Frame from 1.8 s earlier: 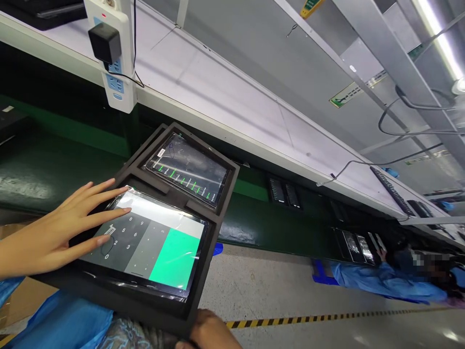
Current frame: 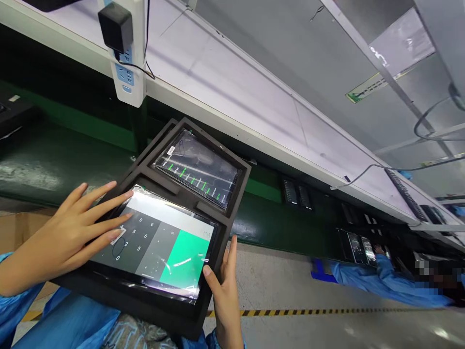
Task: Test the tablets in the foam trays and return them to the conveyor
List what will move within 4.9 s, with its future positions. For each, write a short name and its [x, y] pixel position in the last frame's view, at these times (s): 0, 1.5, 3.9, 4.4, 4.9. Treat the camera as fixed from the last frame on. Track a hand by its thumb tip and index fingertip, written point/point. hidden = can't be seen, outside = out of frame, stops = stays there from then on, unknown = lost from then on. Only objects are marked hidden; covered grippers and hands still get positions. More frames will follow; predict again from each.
black foam tray with two tablets: [173, 208] [175, 208] hidden [278, 183] [278, 183]
left hand: [115, 231]/[135, 219] [110, 236]/[114, 197] unknown
right hand: [210, 260]/[236, 237] [220, 248]/[232, 236] unknown

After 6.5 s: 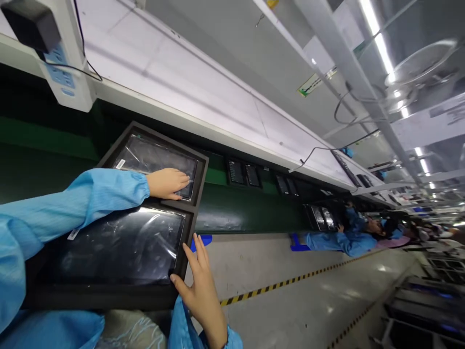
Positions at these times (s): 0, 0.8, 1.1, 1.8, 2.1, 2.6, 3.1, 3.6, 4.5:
black foam tray with two tablets: [134, 213] [137, 210] [139, 205] [138, 211] [140, 205] [143, 207] [144, 206] [142, 203] [140, 201]
left hand: [180, 198]/[187, 187] [160, 181]/[157, 180] [105, 203]/[110, 200] [109, 204]/[113, 192] [85, 218]/[95, 200] [120, 266]/[141, 253] [117, 275]/[135, 258] [82, 224]/[81, 196] [70, 246]/[57, 208]
right hand: [175, 276]/[182, 243] [138, 281]/[153, 232] [148, 246]/[151, 222] [141, 182]/[140, 168] [154, 166]/[154, 167] [193, 194]/[188, 191] [192, 199]/[187, 194] [187, 176]/[185, 169] [191, 172]/[199, 162]

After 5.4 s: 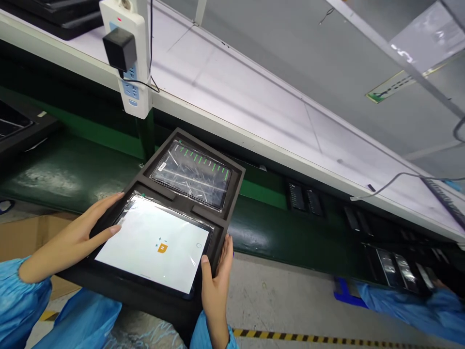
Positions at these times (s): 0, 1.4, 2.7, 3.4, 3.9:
left hand: [116, 223]/[118, 194] [117, 227]/[128, 201] [108, 226]/[127, 209] [106, 228]/[124, 207] [110, 225]/[111, 196]
right hand: [209, 254]/[229, 238] [196, 262]/[226, 236] [191, 267]/[225, 236] [198, 261]/[228, 238] [212, 252]/[223, 238]

